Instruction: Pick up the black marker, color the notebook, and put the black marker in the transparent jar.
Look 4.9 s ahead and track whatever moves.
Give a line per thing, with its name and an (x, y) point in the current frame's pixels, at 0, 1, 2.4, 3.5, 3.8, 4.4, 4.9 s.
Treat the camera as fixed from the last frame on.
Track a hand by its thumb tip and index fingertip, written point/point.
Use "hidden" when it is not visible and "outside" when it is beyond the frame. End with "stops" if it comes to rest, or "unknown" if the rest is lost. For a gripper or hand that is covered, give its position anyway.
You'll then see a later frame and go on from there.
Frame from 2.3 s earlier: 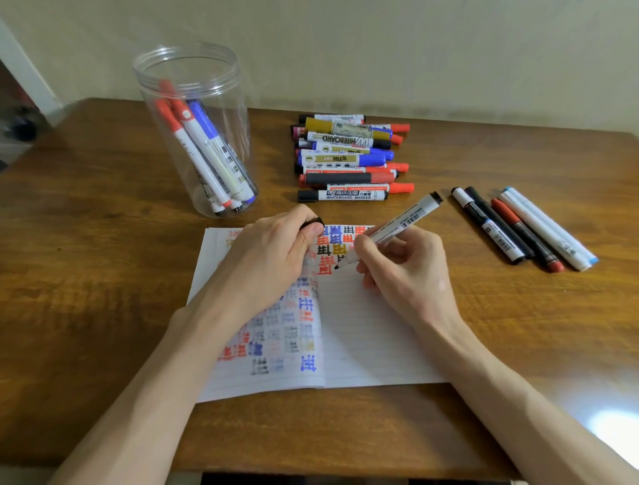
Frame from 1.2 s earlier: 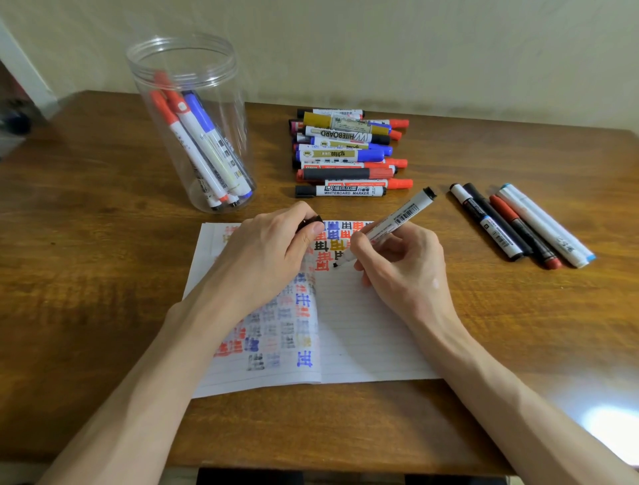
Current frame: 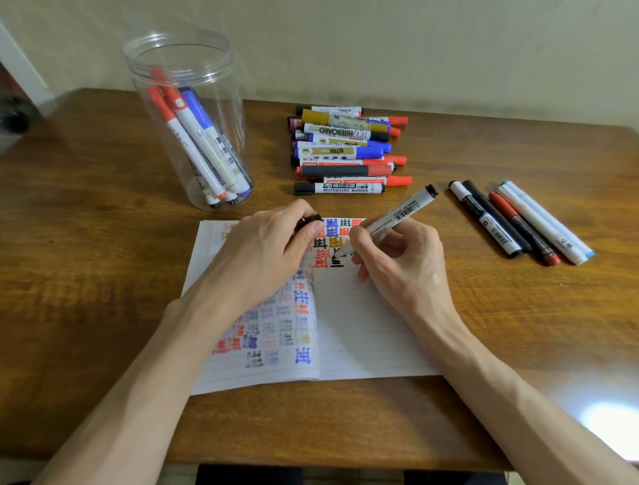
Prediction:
black-capped white marker: (391, 219) (397, 216) (416, 206) (370, 213) (370, 227) (362, 218) (249, 93)
left hand: (323, 221)/(316, 225) (327, 223)/(318, 223) (330, 241)/(335, 215) (321, 220)/(324, 203) (329, 235)/(331, 218) (324, 225)/(327, 206) (221, 31)/(228, 29)
right hand: (359, 230)/(357, 238) (367, 231)/(364, 240) (385, 209)/(382, 210) (390, 209)/(382, 221) (391, 229)/(382, 227) (382, 219)/(377, 208) (374, 213)/(375, 184)

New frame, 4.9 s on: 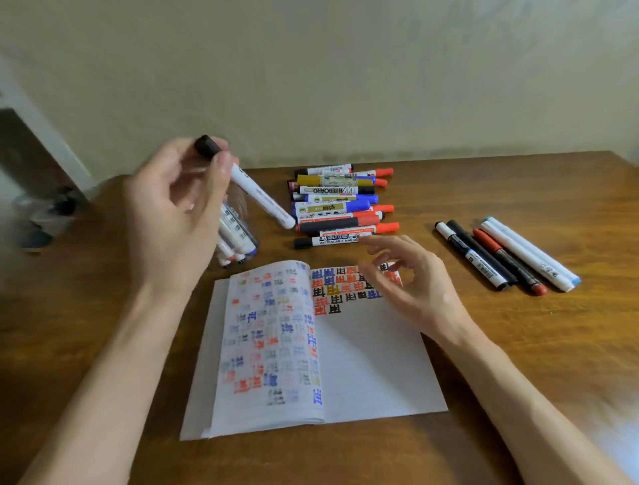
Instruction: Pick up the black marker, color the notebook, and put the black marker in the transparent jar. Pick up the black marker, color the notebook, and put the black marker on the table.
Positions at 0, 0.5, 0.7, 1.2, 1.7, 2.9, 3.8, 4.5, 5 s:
black-capped white marker: (247, 184) (151, 125) (142, 109) (210, 186) (219, 216) (202, 221) stops
black whiteboard marker with bold lettering: (334, 240) (334, 240) (334, 240) (334, 240) (334, 240) (337, 247) (381, 252) (402, 256) (392, 269)
left hand: (221, 156)/(226, 151) (87, 85)/(76, 79) (85, 76)/(71, 73) (192, 143)/(175, 127) (217, 165)/(200, 168) (320, 248)/(310, 236) (346, 272)/(345, 279) (308, 271)/(311, 275) (312, 268)/(308, 269)
right hand: (361, 265)/(361, 238) (356, 277)/(348, 258) (355, 277)/(347, 259) (355, 277)/(346, 259) (355, 278)/(347, 261) (365, 268)/(360, 255) (361, 258)/(356, 270) (367, 269)/(368, 277) (354, 281)/(357, 275)

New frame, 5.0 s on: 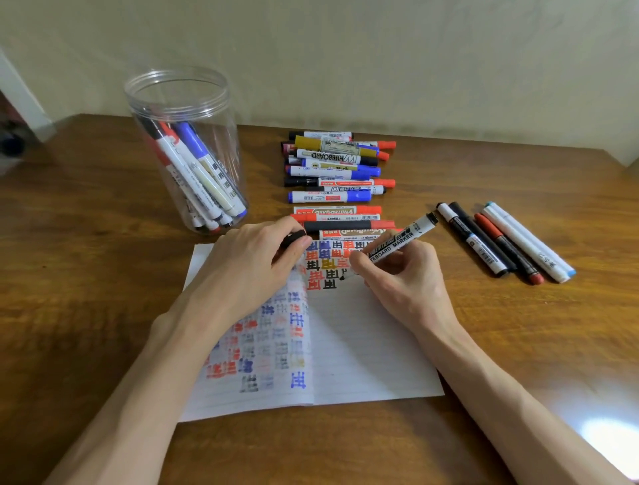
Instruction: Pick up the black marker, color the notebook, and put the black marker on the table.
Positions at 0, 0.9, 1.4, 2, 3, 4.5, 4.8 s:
black whiteboard marker with bold lettering: (393, 245) (393, 246) (391, 246) (395, 243) (392, 245) (404, 231) (391, 232)
left hand: (309, 237)/(303, 237) (314, 240)/(308, 236) (314, 242)/(308, 236) (313, 241)/(308, 236) (313, 243)/(309, 239) (329, 253)/(316, 233) (330, 259)/(323, 235)
right hand: (353, 255)/(356, 249) (354, 257)/(357, 253) (353, 258)/(356, 253) (357, 258)/(358, 255) (356, 259)/(356, 261) (371, 233)/(374, 235) (374, 227)/(364, 236)

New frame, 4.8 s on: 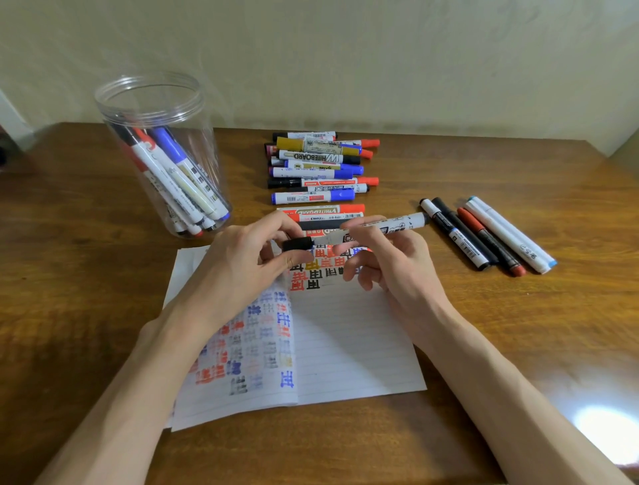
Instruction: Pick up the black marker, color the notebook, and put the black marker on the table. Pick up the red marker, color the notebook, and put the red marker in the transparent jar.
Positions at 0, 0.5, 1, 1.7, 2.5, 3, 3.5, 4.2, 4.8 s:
black whiteboard marker with bold lettering: (367, 230) (345, 237) (335, 248) (367, 234) (455, 232) (447, 235) stops
red-capped white marker: (343, 233) (343, 233) (343, 233) (343, 233) (343, 233) (344, 230) (312, 193) (353, 225) (354, 222)
left hand: (308, 259)/(303, 235) (310, 250)/(304, 232) (306, 253)/(299, 237) (313, 260)/(303, 218) (304, 241)/(295, 225) (300, 240)/(295, 228) (315, 229)/(314, 212) (323, 243)/(323, 223) (322, 241)/(323, 234)
right hand: (354, 226)/(345, 235) (363, 220)/(336, 228) (353, 251)/(346, 248) (371, 237)/(372, 227) (413, 230)/(417, 214) (381, 228)/(383, 221) (338, 241)/(340, 240) (350, 226)/(340, 237) (348, 224)/(335, 230)

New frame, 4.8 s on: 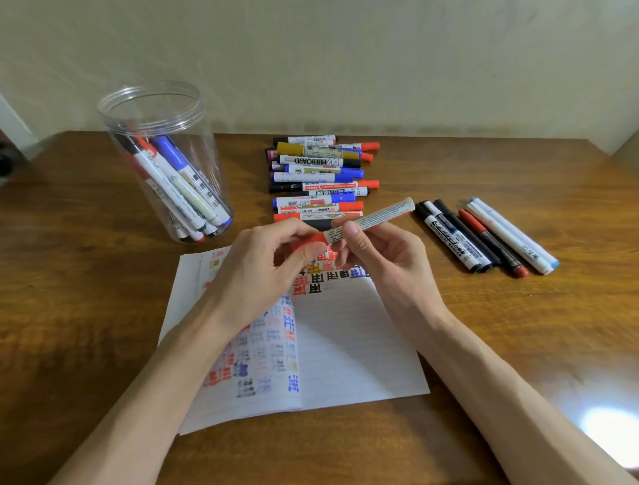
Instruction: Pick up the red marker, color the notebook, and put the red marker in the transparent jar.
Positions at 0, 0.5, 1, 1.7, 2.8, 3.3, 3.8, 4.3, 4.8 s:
red-capped white marker: (354, 226) (362, 231) (363, 227) (353, 233) (357, 232) (358, 233) (353, 232) (362, 233) (376, 236)
left hand: (323, 246)/(324, 239) (321, 247)/(333, 247) (325, 251)/(333, 251) (322, 252)/(319, 236) (327, 252)/(321, 254) (322, 250)/(332, 266) (326, 255)/(328, 255) (315, 246)/(316, 270) (295, 257)/(295, 261)
right hand: (348, 229)/(335, 234) (346, 231)/(339, 244) (349, 228)/(340, 239) (343, 232)/(335, 241) (344, 229)/(336, 244) (341, 231)/(337, 254) (346, 225)/(333, 248) (359, 217)/(351, 248) (355, 231)/(352, 250)

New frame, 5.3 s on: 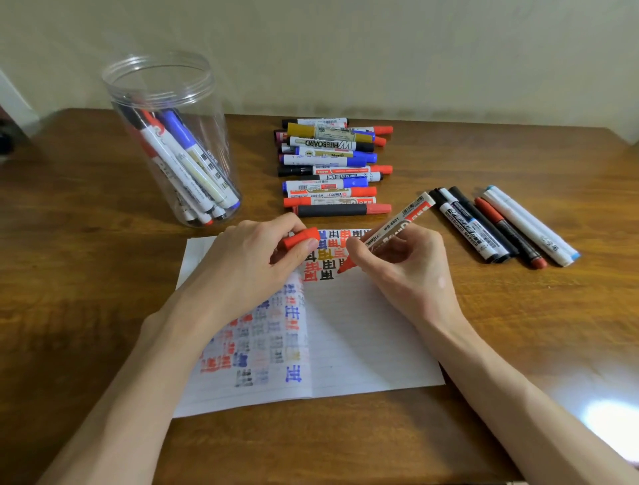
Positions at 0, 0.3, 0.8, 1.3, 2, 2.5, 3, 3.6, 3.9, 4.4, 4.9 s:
red-capped white marker: (388, 231) (388, 232) (391, 233) (390, 234) (391, 232) (387, 236) (390, 234) (394, 232) (398, 231) (407, 221) (375, 226)
left hand: (322, 241)/(313, 235) (322, 243)/(313, 234) (321, 244)/(313, 235) (320, 244)/(310, 232) (319, 244)/(311, 232) (319, 244)/(311, 234) (319, 243)/(311, 233) (319, 244)/(309, 233) (319, 234)/(313, 233) (321, 244)/(322, 222) (324, 242)/(326, 223)
right hand: (351, 241)/(358, 251) (353, 241)/(358, 248) (356, 240)/(364, 251) (357, 242)/(365, 255) (357, 241)/(363, 251) (349, 241)/(359, 251) (356, 239)/(362, 250) (362, 241)/(367, 251) (366, 240)/(372, 253) (372, 219)/(373, 223) (356, 234)/(358, 230)

